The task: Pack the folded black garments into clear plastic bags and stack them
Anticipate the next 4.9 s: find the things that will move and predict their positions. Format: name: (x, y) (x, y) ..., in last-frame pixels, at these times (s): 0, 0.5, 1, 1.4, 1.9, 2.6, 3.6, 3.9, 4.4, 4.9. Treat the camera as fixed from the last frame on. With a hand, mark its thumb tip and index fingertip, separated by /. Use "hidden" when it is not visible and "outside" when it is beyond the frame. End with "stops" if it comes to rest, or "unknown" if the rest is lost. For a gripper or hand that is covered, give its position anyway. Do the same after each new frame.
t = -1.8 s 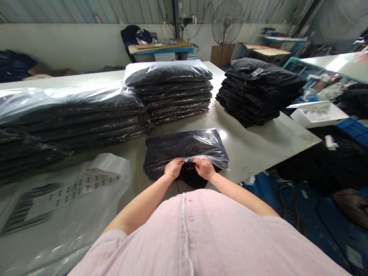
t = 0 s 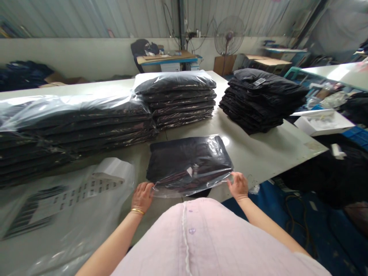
left hand: (152, 190)/(154, 187) (152, 207)/(155, 205) (162, 172)/(158, 173) (171, 177)/(167, 163) (172, 177)/(167, 164) unknown
right hand: (228, 178)/(229, 175) (238, 187)/(235, 187) (217, 162)/(218, 161) (209, 165)/(212, 154) unknown

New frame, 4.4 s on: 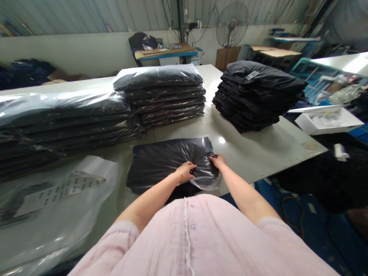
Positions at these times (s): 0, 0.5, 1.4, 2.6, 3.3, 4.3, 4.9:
folded black garment in clear plastic bag: (173, 165) (173, 167) (169, 173) (170, 172) (167, 172) (169, 175) (169, 175)
white strip of barcode labels: (72, 186) (72, 186) (61, 194) (84, 182) (90, 182) (97, 187) (94, 187)
left hand: (194, 178)/(197, 167) (188, 183)/(191, 177) (85, 196)/(82, 190) (105, 179)/(109, 173) (71, 199)/(66, 196) (97, 188)/(103, 188) (97, 199)/(102, 199)
right hand: (209, 157)/(213, 157) (189, 163)/(189, 160) (143, 181)/(143, 180) (146, 190)/(147, 182) (145, 190)/(146, 188) (108, 201)/(113, 198) (99, 203)/(104, 196)

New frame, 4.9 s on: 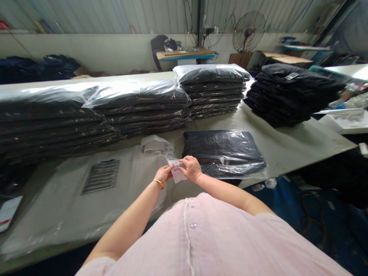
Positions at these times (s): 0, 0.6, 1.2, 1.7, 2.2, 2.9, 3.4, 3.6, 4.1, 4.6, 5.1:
folded black garment in clear plastic bag: (223, 154) (223, 154) (223, 154) (222, 152) (225, 148) (225, 148) (226, 147) (227, 147) (222, 149) (220, 149) (219, 150)
white strip of barcode labels: (168, 156) (169, 156) (161, 160) stops
small white barcode sticker: (177, 166) (177, 168) (209, 143) (224, 142) (226, 142) (223, 146) (225, 148) (227, 147) (240, 147) (230, 147) (227, 147)
left hand: (176, 164)/(176, 166) (175, 165)/(175, 168) (173, 154)/(168, 148) (218, 177)/(216, 176) (225, 147)/(220, 149) (225, 147)/(220, 150) (224, 151)/(221, 153) (226, 150)/(224, 151) (231, 161)/(231, 153) (226, 173)/(228, 157) (225, 173)/(224, 157)
right hand: (178, 168)/(179, 163) (179, 172)/(179, 173) (214, 144)/(214, 145) (229, 142)/(229, 143) (230, 142)/(229, 143) (230, 142)/(225, 143) (227, 149)/(226, 148) (230, 148)/(231, 149) (244, 148)/(244, 149) (233, 146)/(233, 148) (230, 147)/(230, 149)

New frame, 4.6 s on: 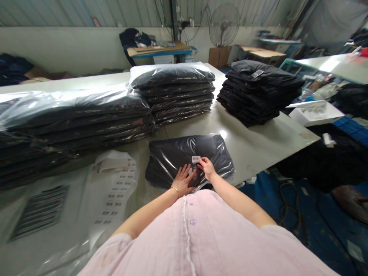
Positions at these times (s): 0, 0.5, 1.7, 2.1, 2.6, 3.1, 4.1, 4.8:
folded black garment in clear plastic bag: (189, 161) (189, 161) (189, 162) (189, 162) (190, 161) (189, 161) (188, 159) (181, 158)
small white barcode sticker: (196, 159) (193, 160) (193, 162) (192, 163) (193, 160) (192, 162) (191, 160) (187, 155)
left hand: (194, 188)/(196, 170) (194, 189)/(193, 170) (194, 189)/(195, 171) (195, 188)/(195, 170) (194, 171)/(196, 163) (192, 174)/(194, 165) (218, 160)/(213, 157) (207, 151)/(205, 149)
right hand: (199, 159)/(200, 161) (196, 160)/(197, 161) (194, 162)/(195, 164) (195, 164)/(196, 161) (197, 170)/(192, 165) (197, 172)/(193, 165) (221, 151)/(222, 153) unknown

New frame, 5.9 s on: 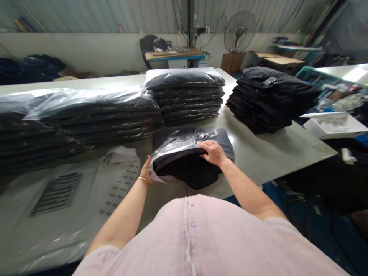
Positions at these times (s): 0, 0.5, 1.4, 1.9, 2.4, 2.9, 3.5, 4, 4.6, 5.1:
left hand: (149, 155)/(162, 159) (158, 169)/(149, 164) (191, 184)/(193, 174) (185, 192)/(186, 183) (178, 203)/(181, 191) (185, 167)/(187, 153) (181, 173)/(185, 170) (186, 177)/(185, 174) (182, 174)/(186, 172) (190, 180)/(190, 165)
right hand: (204, 154)/(199, 145) (203, 169)/(201, 168) (199, 168)/(194, 165) (199, 182)/(195, 175) (200, 170)/(191, 163) (199, 170)/(191, 162) (199, 170)/(192, 163) (199, 171)/(192, 163) (237, 174)/(235, 169) (209, 177)/(207, 177)

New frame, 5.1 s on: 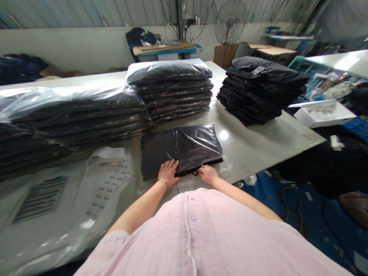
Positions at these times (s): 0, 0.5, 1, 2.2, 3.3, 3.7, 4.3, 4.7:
left hand: (180, 177)/(179, 162) (172, 155)/(173, 153) (173, 154)/(175, 150) (174, 159)/(182, 152) (188, 174)/(184, 158) (188, 176)/(186, 164) (185, 172)/(185, 162) (185, 173)/(186, 165)
right hand: (199, 172)/(197, 173) (191, 171)/(194, 168) (195, 170)/(194, 171) (195, 170)/(196, 170) (201, 177)/(201, 176) (222, 157)/(225, 155) (223, 166)/(220, 159) (208, 170)/(206, 170)

